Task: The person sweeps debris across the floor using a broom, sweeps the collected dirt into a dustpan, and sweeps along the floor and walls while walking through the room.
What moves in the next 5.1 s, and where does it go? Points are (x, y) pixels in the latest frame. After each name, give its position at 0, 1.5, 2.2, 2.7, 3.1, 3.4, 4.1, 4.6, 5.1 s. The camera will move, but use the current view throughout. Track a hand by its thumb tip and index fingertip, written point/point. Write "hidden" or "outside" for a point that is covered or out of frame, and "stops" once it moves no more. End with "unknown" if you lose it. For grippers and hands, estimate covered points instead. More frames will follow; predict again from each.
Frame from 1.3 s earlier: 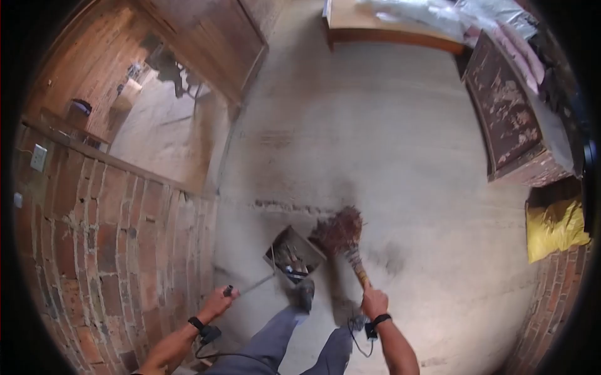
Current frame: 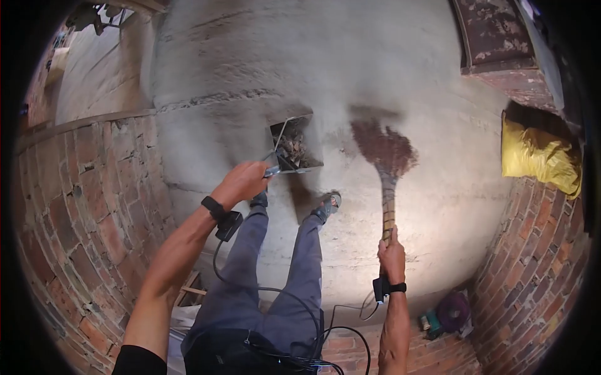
straw broom with bamboo handle: (388, 174) (329, 193) (369, 217) (279, 190) (365, 184) (293, 190) (437, 210) (326, 185) (362, 176)
long-handled metal dustpan: (295, 144) (291, 145) (262, 146) (250, 144) (252, 145) (256, 144) (299, 156) (295, 155) (260, 149)
left hand: (272, 175)/(264, 175) (287, 180)/(284, 177) (248, 177)/(244, 173) (251, 184)/(247, 179) (251, 181)/(247, 177) (248, 182)/(245, 179) (252, 175)/(248, 172) (247, 177)/(248, 174) (222, 175)/(223, 169)
right hand: (381, 244)/(395, 226) (314, 256)/(331, 239) (341, 252)/(340, 255) (255, 251)/(264, 246) (340, 211)/(340, 215) (275, 247)/(280, 241) (425, 220)/(417, 222) (298, 239)/(309, 232) (342, 236)/(343, 234)

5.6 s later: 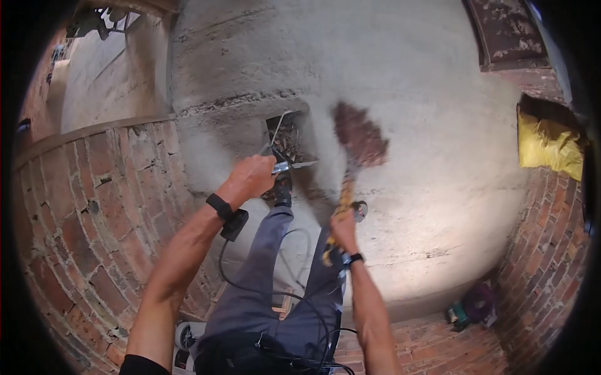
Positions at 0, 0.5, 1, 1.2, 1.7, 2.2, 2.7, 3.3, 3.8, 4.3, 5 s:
straw broom with bamboo handle: (354, 167) (352, 187) (299, 188) (277, 196) (377, 244) (257, 195) (286, 182) (228, 213) (327, 245) (274, 213) (191, 213)
long-handled metal dustpan: (289, 141) (269, 141) (262, 146) (255, 154) (231, 171) (207, 167) (192, 164) (200, 172) (211, 181) (195, 185) (167, 186)
left hand: (273, 171)/(268, 167) (245, 168)/(243, 162) (243, 176)/(241, 172) (229, 176)/(229, 174) (179, 187)/(178, 184) (182, 186)/(182, 182) (162, 189)/(162, 186) (162, 191)/(161, 192) (152, 200)/(150, 208) (156, 203)/(152, 204) (153, 210)/(153, 208)
right hand: (332, 216)/(343, 210) (342, 256)/(344, 251) (275, 233)/(279, 231) (271, 257)/(273, 251) (359, 260)/(353, 263) (236, 233)/(245, 231) (269, 231)/(273, 229) (222, 267)/(234, 254) (306, 259)/(306, 261) (247, 263)/(257, 256) (194, 263)/(200, 255)

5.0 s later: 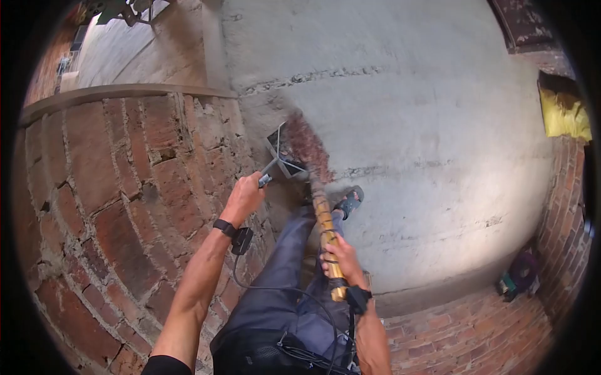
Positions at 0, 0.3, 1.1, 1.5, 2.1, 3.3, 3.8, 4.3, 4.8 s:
straw broom with bamboo handle: (316, 184) (403, 162) (377, 170) (347, 155) (355, 63) outside outside hidden hidden
long-handled metal dustpan: (285, 151) (281, 157) (265, 165) (254, 173) (291, 160) (167, 13) (114, 45) (95, 84) (83, 114)
left hand: (261, 184)/(260, 182) (250, 199)/(247, 198) (235, 220)/(235, 221) (223, 246)/(223, 251) (217, 229)/(222, 238) (121, 88)/(132, 96) (103, 77)/(110, 79) (90, 102)/(96, 104) (78, 128)/(81, 127)
right hand: (328, 246)/(329, 236) (392, 215)/(394, 216) (372, 235)/(375, 229) (357, 192)/(345, 205) (373, 105)/(365, 107) (432, 7)/(420, 34) outside outside (101, 30)/(103, 29)

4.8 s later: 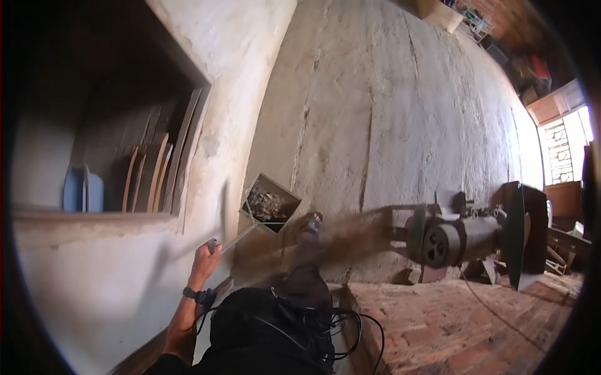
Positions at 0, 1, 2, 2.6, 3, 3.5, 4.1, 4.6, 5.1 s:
straw broom with bamboo handle: hidden hidden (443, 46) (430, 18) (435, 9) outside outside outside outside
long-handled metal dustpan: (269, 202) (344, 89) (373, 34) (369, 19) (369, 14) (365, 18) (361, 2) outside outside
left hand: (220, 248)/(219, 252) (333, 51)/(330, 58) outside/(377, 3) outside outside outside outside outside outside
right hand: (353, 310)/(352, 311) (421, 136)/(420, 139) (447, 47)/(447, 49) (443, 21)/(443, 23) (447, 10)/(447, 12) outside outside outside outside

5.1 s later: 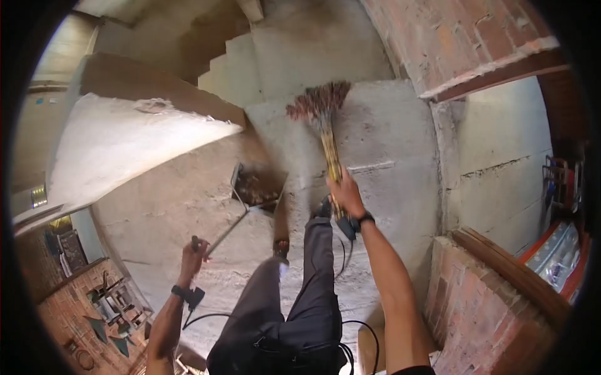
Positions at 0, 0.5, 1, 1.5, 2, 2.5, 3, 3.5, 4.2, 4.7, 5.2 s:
straw broom with bamboo handle: (325, 129) (373, 226) (399, 239) (419, 104) (431, 239) (453, 133) (450, 180) (437, 214) (450, 160) (446, 211) (432, 248)
long-handled metal dustpan: (258, 187) (279, 148) (287, 148) stops
left hand: (205, 245)/(207, 248) (229, 172)/(230, 179) (252, 153)/(248, 162) (274, 144)/(260, 133) (322, 130)/(323, 114) (420, 123)/(409, 111) (395, 135)/(402, 116) (402, 164)/(415, 150) (431, 164)/(426, 168) (427, 222)/(422, 216) (414, 250)/(411, 244)
right hand: (327, 183)/(335, 173) (362, 282)/(374, 275) (377, 288)/(383, 289) (420, 141)/(420, 140) (415, 275)/(409, 278) (438, 172)/(437, 174) (425, 211)/(423, 214) (408, 234)/(408, 237) (435, 192)/(432, 183) (423, 240)/(418, 231) (411, 257)/(405, 252)

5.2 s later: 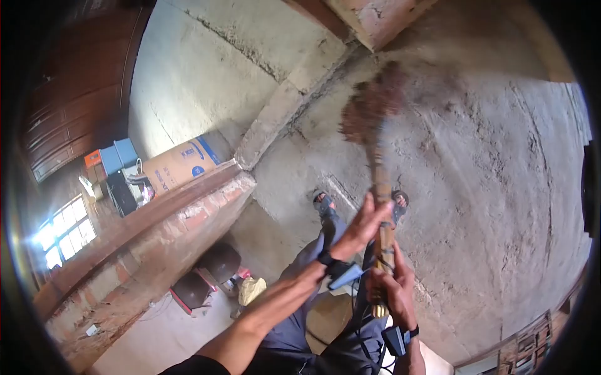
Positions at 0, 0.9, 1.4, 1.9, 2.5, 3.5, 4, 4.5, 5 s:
straw broom with bamboo handle: (375, 145) (399, 127) (446, 192) (364, 187) (480, 208) (478, 90) (568, 201) (506, 58) (516, 23)
left hand: (390, 203)/(386, 200) (410, 162)/(405, 163) (430, 254)/(430, 238) (349, 332)/(357, 318) (336, 309)/(336, 269) (407, 228)/(421, 162) (473, 219)/(491, 152) (512, 141)/(513, 121) (519, 122)/(515, 106)
right hand: (378, 272)/(390, 240) (411, 218)/(415, 198) (438, 250)/(427, 239) (366, 238)/(369, 217) (470, 251)/(470, 235) (484, 110)/(477, 110) (559, 224)/(557, 218) (512, 82)/(501, 75) (523, 41)/(515, 35)

